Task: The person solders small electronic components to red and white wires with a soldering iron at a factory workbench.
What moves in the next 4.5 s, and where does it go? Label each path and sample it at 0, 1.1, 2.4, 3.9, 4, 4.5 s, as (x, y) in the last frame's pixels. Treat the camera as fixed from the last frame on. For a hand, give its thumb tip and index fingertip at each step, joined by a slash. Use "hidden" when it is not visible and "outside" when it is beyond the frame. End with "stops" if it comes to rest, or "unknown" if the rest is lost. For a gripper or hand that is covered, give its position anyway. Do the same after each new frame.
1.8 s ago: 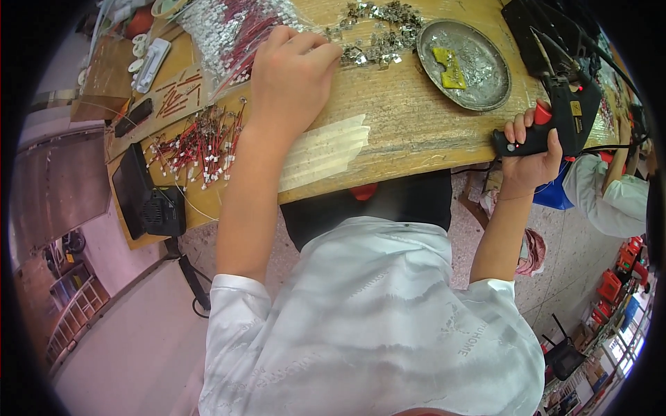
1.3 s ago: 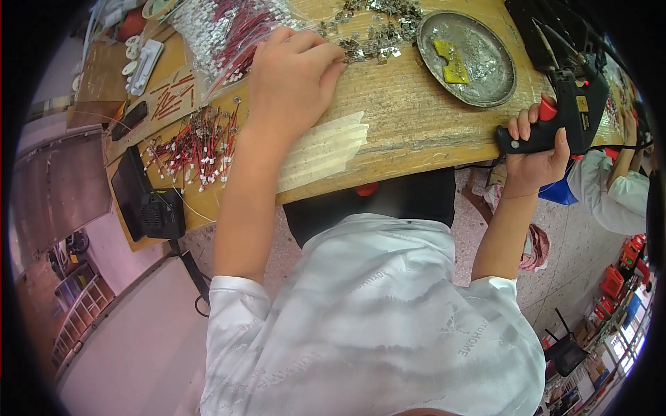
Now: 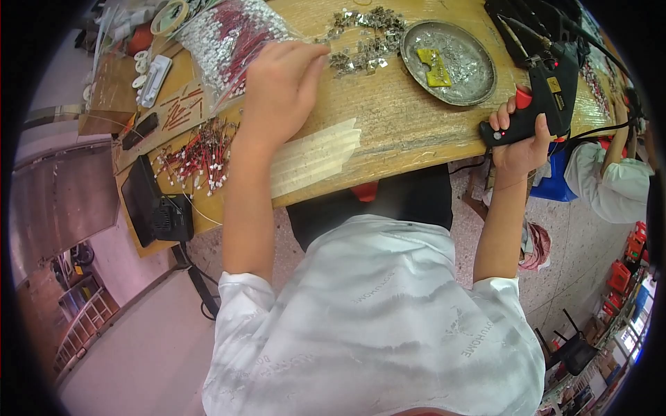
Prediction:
small square metal component: (327, 45) (338, 139) (334, 144) stops
left hand: (316, 60)/(324, 51) (332, 148)/(331, 138) (254, 73)/(250, 70) (275, 88)/(267, 84) (294, 106)/(276, 108) (297, 119)/(286, 125)
right hand: (543, 118)/(517, 84) (545, 120)/(518, 82) (538, 116)/(517, 84) (528, 109)/(515, 82) stops

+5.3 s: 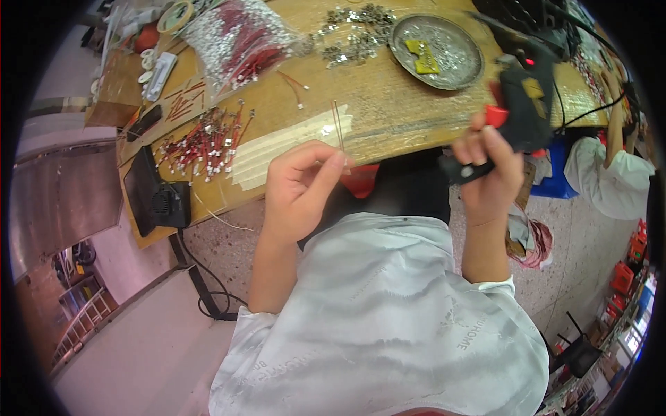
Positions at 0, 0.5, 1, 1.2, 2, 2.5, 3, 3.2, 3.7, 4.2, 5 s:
black soldering gun with red trigger: (526, 102) (451, 113) (445, 116) (442, 117) (427, 136) (405, 135) (490, 162) (469, 171) (476, 176) (467, 200) (443, 192)
red and black wire with white plug: (339, 133) (383, 166) (377, 169) (376, 171) hidden hidden (304, 140) (301, 134) (306, 135) (303, 136) (302, 140)
left hand: (341, 160)/(349, 163) (374, 187)/(373, 185) (378, 178)/(382, 168) (369, 177)/(371, 167) (375, 197)/(377, 195) (361, 192)/(362, 190) (307, 155)/(302, 151) (305, 152)/(302, 147) (310, 151)/(307, 149) stops
right hand: (488, 125)/(486, 94) (391, 155)/(398, 142) (386, 166)/(392, 147) (386, 164)/(392, 157) (364, 207)/(392, 141) (357, 204)/(384, 141) (420, 201)/(436, 179) (410, 216)/(422, 165) (422, 222)/(422, 181) (411, 234)/(419, 209) (401, 240)/(407, 198)

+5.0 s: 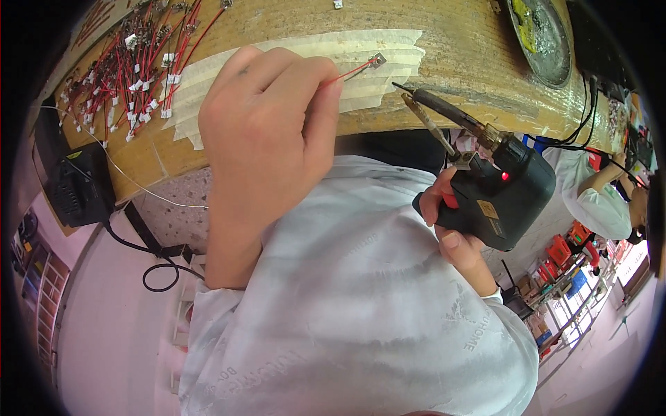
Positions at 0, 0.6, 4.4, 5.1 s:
black soldering gun with red trigger: (499, 196) (501, 196) (460, 179) (458, 176)
right hand: (440, 241)/(443, 176) (428, 197)/(441, 196) (418, 187)/(424, 168) (418, 186)/(422, 168)

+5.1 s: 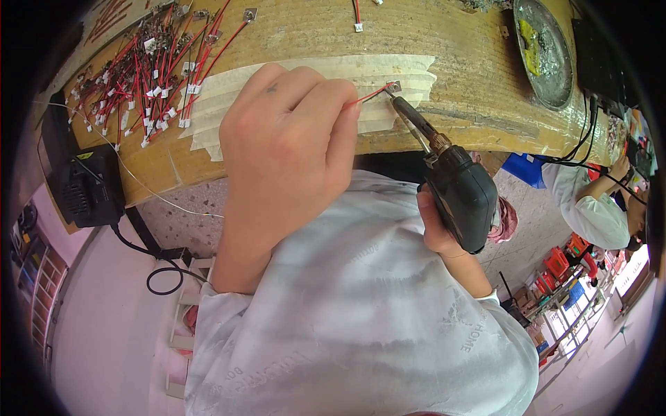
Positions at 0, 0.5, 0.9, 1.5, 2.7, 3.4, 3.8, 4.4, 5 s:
black soldering gun with red trigger: (459, 193) (460, 194) (460, 193) (455, 194) (451, 193) (453, 192) (455, 194) (525, 181) (524, 185)
right hand: (421, 202)/(426, 185) (418, 201)/(425, 185) (420, 199)/(427, 182) (426, 199)/(431, 179) (425, 196)/(432, 177) (425, 198)/(432, 179) (426, 205)/(436, 179) (464, 196)/(470, 169) (469, 194)/(474, 165)

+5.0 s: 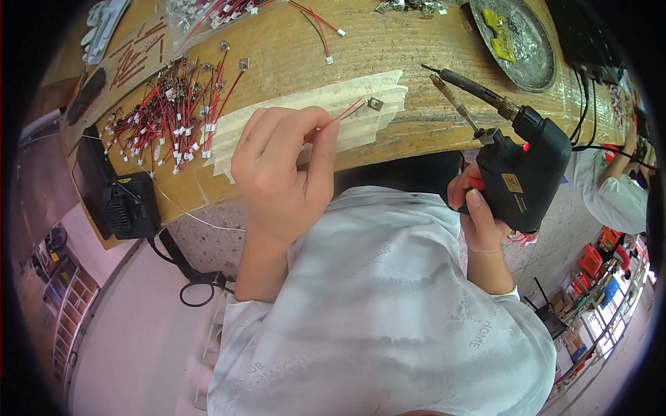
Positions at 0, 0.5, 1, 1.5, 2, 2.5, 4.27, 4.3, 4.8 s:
black soldering gun with red trigger: (520, 175) (520, 183) (522, 185) (613, 140) (600, 89) (594, 79) (602, 94) stops
small square metal component: (375, 104) (360, 103) hidden hidden hidden hidden hidden hidden hidden
red and black wire with white plug: (343, 114) (319, 116) (199, 106) hidden hidden hidden hidden hidden hidden
left hand: (330, 125)/(323, 125) (309, 123)/(303, 121) (210, 101)/(194, 99) (279, 118)/(269, 159) (287, 102)/(272, 130) (293, 106)/(275, 134) (357, 7)/outside (355, 9)/(342, 0) (367, 86)/(373, 78)
right hand: (466, 192)/(469, 164) (464, 197)/(474, 172) (472, 199)/(485, 182) (583, 147)/(578, 125) (591, 95)/(581, 76) (585, 88)/(575, 70) (590, 97)/(581, 80) stops

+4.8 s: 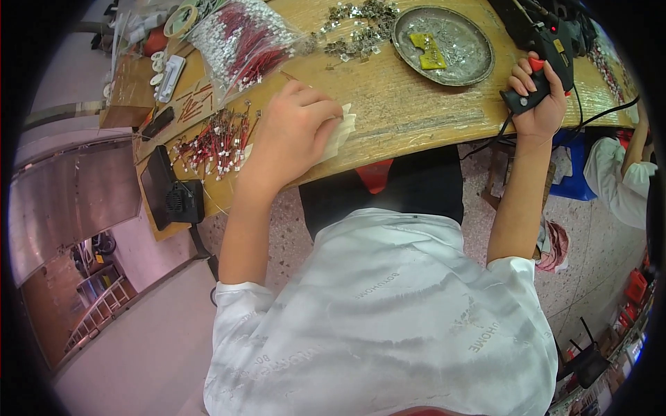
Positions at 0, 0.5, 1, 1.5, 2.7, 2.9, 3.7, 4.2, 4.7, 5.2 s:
black soldering gun with red trigger: (555, 54) (555, 54) (555, 55) (561, 64) (472, 107) (468, 108) (453, 105) (442, 106) (432, 125) (421, 118)
red and black wire with white plug: (298, 89) (298, 89) (298, 89) (296, 93) (388, 159) (383, 161) (369, 161) (359, 163) (347, 185) (329, 181)
left hand: (332, 120)/(335, 113) (333, 123)/(337, 108) (303, 103)/(290, 100) (302, 111)/(298, 119) (379, 172)/(374, 161) (384, 178)/(388, 155) (361, 168)/(357, 155) (328, 169)/(318, 157) (346, 186)/(332, 171) (331, 180)/(317, 176)
right hand: (547, 68)/(531, 55) (547, 69)/(530, 54) (547, 70)/(532, 56) (547, 77)/(536, 62) (394, 174)/(418, 99) (389, 179)/(411, 103) (371, 168)/(398, 96) (367, 170)/(393, 101) (355, 192)/(377, 123) (346, 188)/(365, 117)

